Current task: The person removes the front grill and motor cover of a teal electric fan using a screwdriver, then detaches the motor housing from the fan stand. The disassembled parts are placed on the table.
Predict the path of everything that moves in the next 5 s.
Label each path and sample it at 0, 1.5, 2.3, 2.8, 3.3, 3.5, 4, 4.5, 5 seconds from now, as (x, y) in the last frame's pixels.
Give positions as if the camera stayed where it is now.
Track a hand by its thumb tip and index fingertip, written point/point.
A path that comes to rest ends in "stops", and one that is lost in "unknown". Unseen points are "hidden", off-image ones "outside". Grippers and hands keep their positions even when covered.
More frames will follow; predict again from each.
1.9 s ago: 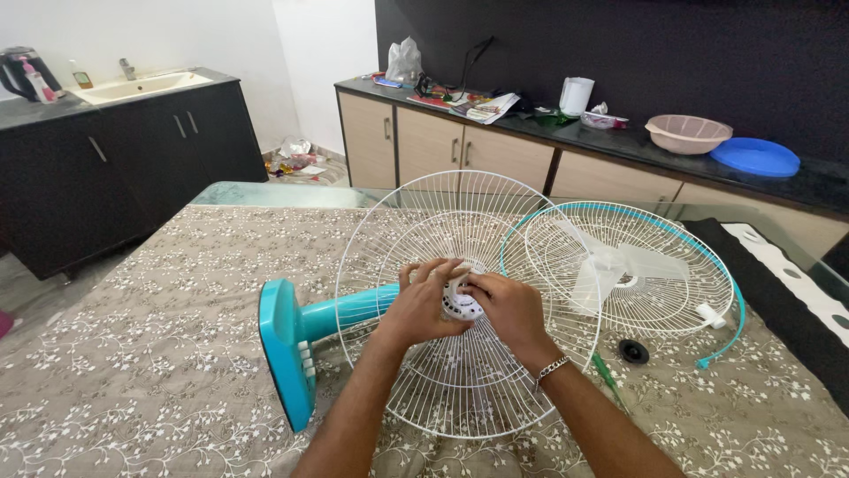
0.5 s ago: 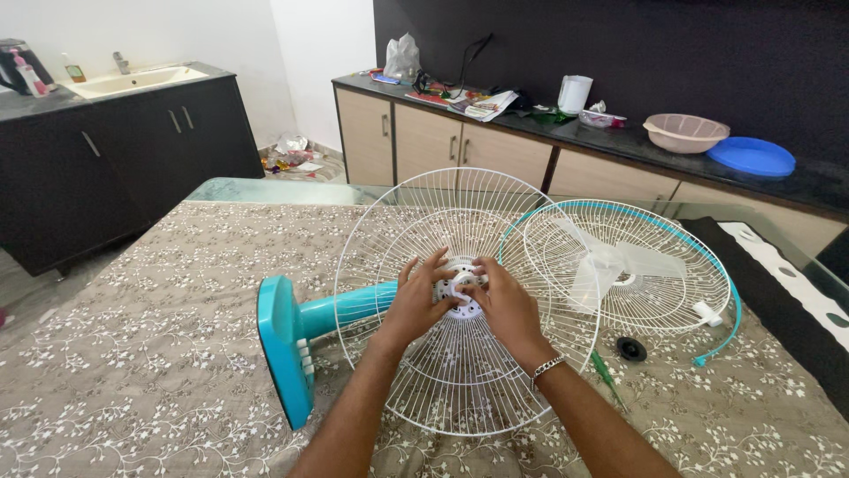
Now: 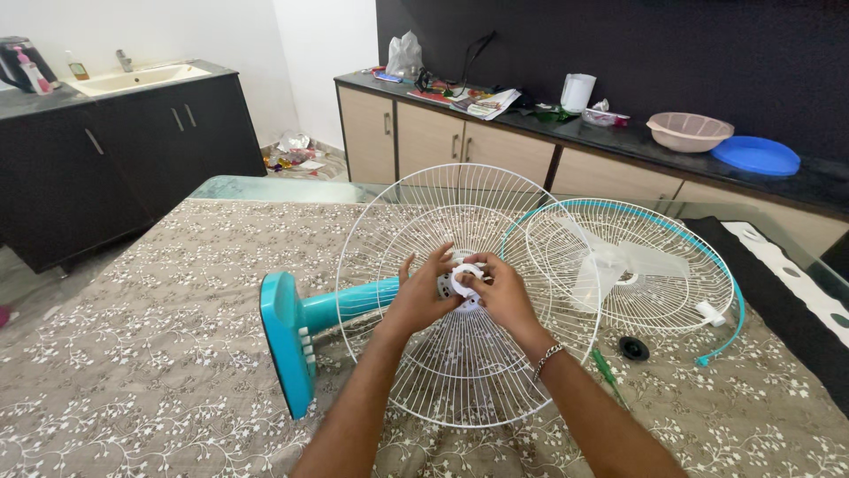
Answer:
teal fan stand with white motor: (352, 304) (355, 303) (353, 304) (354, 310) (357, 314) (358, 314) (360, 311) (352, 324) (352, 324)
white wire rear grill: (466, 292) (468, 288) (467, 291) (470, 303) (476, 322) (476, 327) (478, 332) (483, 319) (607, 226)
white plastic lock nut: (466, 279) (603, 312) (577, 329) stops
left hand: (461, 301)/(449, 243) (466, 283)/(466, 273) (471, 294)/(465, 274) (473, 313)/(473, 270) (475, 334)/(482, 281) (478, 340)/(482, 286) (476, 349)/(489, 283) (472, 307)/(470, 255) (397, 265)/(399, 250)
right hand: (459, 278)/(465, 265) (605, 323)/(603, 308) (615, 320)/(560, 315) (591, 341)/(577, 322) (600, 379)/(593, 358) (600, 387)/(590, 362) (608, 393)/(590, 370) (618, 380)/(597, 361) (678, 309)/(649, 297)

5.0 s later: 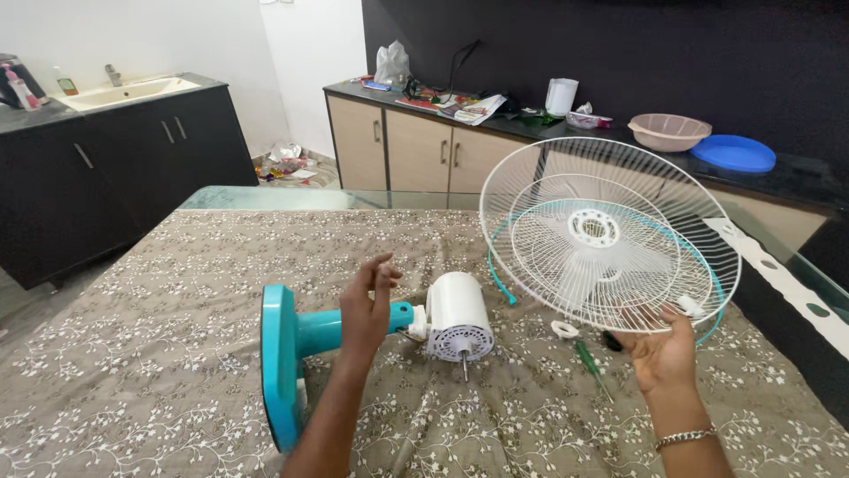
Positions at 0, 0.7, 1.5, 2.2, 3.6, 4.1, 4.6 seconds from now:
teal fan stand with white motor: (338, 331) (357, 325) (354, 327) (349, 324) stops
white wire rear grill: (594, 230) (608, 254) stops
green screwdriver: (592, 364) (592, 364) (592, 364) (592, 364) (583, 352) (523, 307) (510, 324)
left hand: (387, 271)/(389, 257) (438, 373)/(445, 332) (432, 349)/(440, 322) (435, 347)/(436, 294) (466, 364)/(432, 300) (465, 360)/(426, 299) (462, 358)/(424, 298)
right hand: (665, 310)/(637, 298) (647, 294)/(647, 300) (470, 382)/(460, 355) (459, 355)/(499, 293) (581, 357)/(590, 346) (533, 308)/(534, 298) (509, 331)/(520, 320)

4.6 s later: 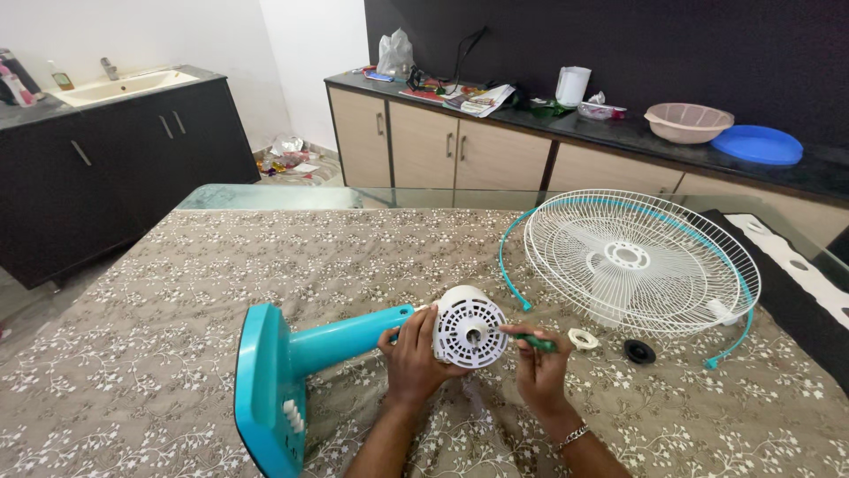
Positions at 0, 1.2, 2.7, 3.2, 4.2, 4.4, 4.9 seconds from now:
green screwdriver: (525, 339) (506, 338) (501, 345) stops
right hand: (522, 341)/(534, 329) (504, 343)/(500, 332) (501, 362)/(503, 350) (485, 374)/(482, 365) (487, 375)/(488, 368) (496, 369)/(496, 360) (493, 369)/(497, 362)

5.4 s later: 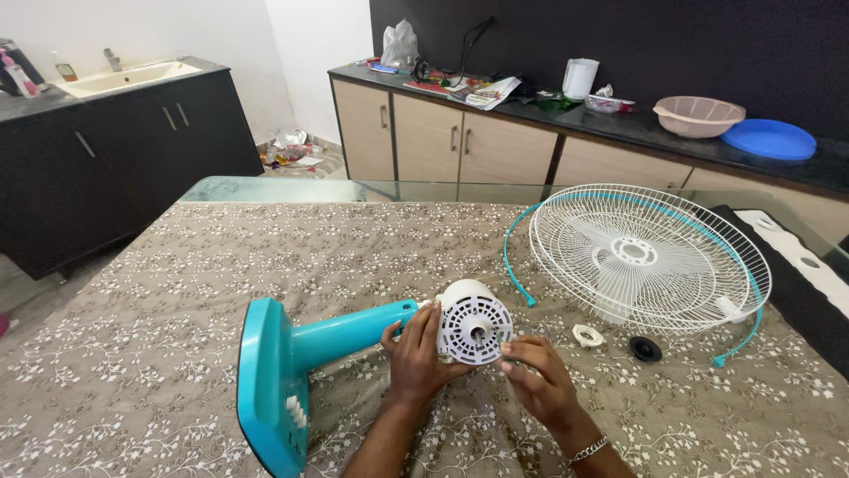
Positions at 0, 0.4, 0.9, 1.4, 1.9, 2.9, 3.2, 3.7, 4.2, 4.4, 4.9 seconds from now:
green screwdriver: (505, 352) (507, 351) (504, 350) (505, 351) (504, 352) (505, 358) (534, 370) (511, 344) (504, 351) (519, 356) (506, 337)
right hand: (498, 370)/(502, 364) (496, 369)/(503, 362) (496, 373)/(500, 366) (500, 375)/(503, 368) (501, 374)/(502, 368) (501, 374)/(502, 365) (513, 361)/(521, 354) (496, 344)/(500, 329) (500, 345)/(497, 328) stops

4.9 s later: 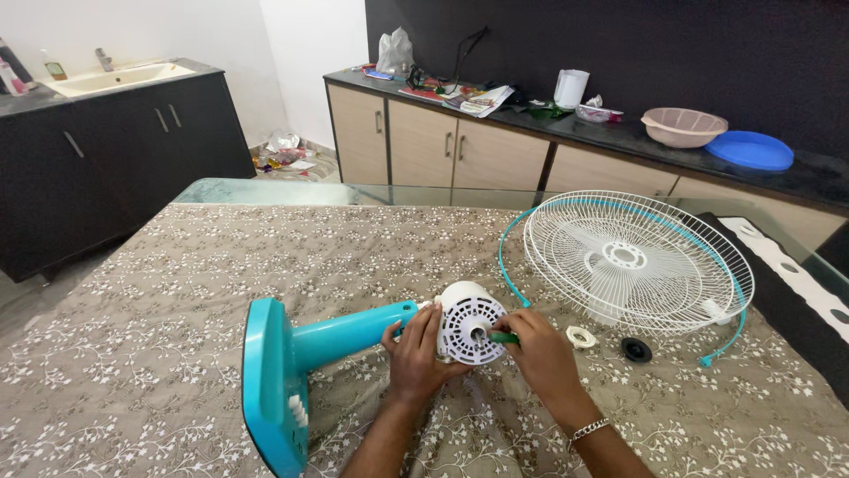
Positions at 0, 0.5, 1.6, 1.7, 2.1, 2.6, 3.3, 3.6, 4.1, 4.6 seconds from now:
green screwdriver: (503, 337) (506, 344) (550, 311) (555, 317) (544, 343) (554, 293) (512, 339) (506, 357) (494, 364) (484, 353)
right hand: (500, 344)/(500, 329) (506, 333)/(499, 323) (536, 309)/(531, 297) (543, 319)/(540, 314) (537, 350)/(540, 347) (549, 293)/(537, 290) (510, 346)/(511, 334) (494, 363)/(500, 348) (480, 366)/(494, 353) (476, 373)/(479, 357)

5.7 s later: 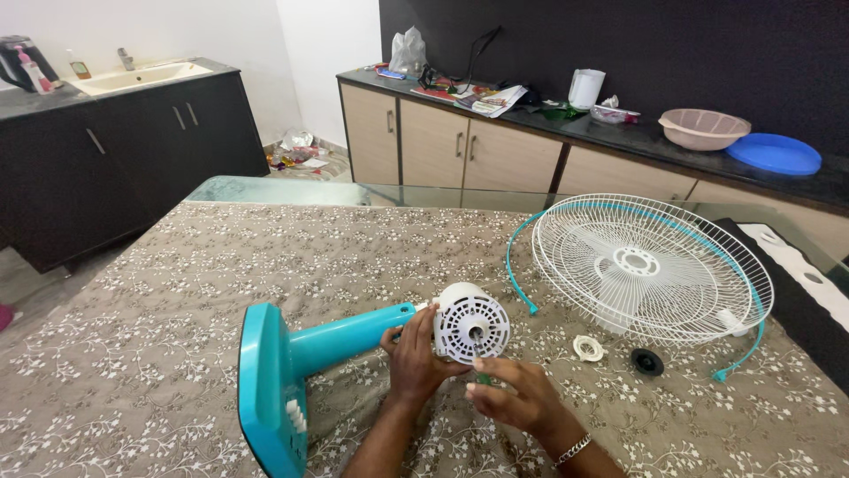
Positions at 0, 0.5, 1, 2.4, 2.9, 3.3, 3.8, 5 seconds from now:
green screwdriver: (483, 374) (481, 360) (482, 356) (482, 357) (486, 363) (482, 366) stops
right hand: (473, 396)/(473, 385) (484, 383)/(480, 374) (492, 378)/(487, 368) (484, 378)/(481, 369) (482, 385)/(479, 376) (484, 389)/(478, 376) (479, 390)/(477, 378) (475, 400)/(472, 386)

